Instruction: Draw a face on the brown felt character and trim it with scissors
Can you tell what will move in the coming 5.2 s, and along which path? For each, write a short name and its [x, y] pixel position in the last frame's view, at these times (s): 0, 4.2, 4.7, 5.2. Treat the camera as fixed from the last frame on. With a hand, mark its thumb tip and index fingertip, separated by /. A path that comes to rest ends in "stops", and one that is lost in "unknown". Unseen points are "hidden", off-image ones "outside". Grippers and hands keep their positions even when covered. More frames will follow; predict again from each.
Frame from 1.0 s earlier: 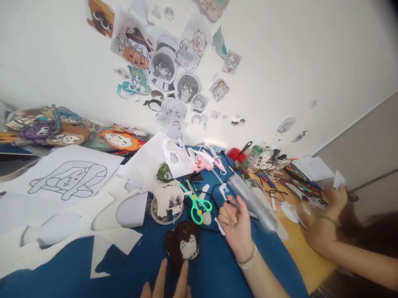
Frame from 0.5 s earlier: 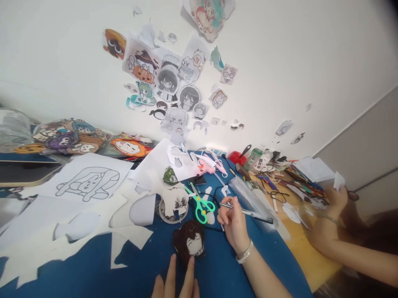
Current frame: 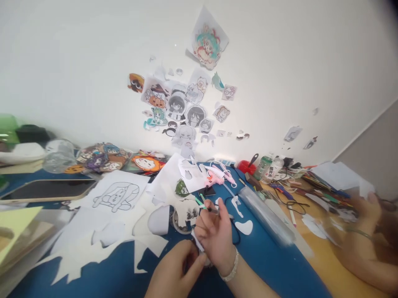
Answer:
black and translucent pen: [199, 243] outside [226, 264] [257, 239]
right hand: [219, 198]/[209, 210] outside [204, 218]/[200, 225] [232, 200]/[219, 198]

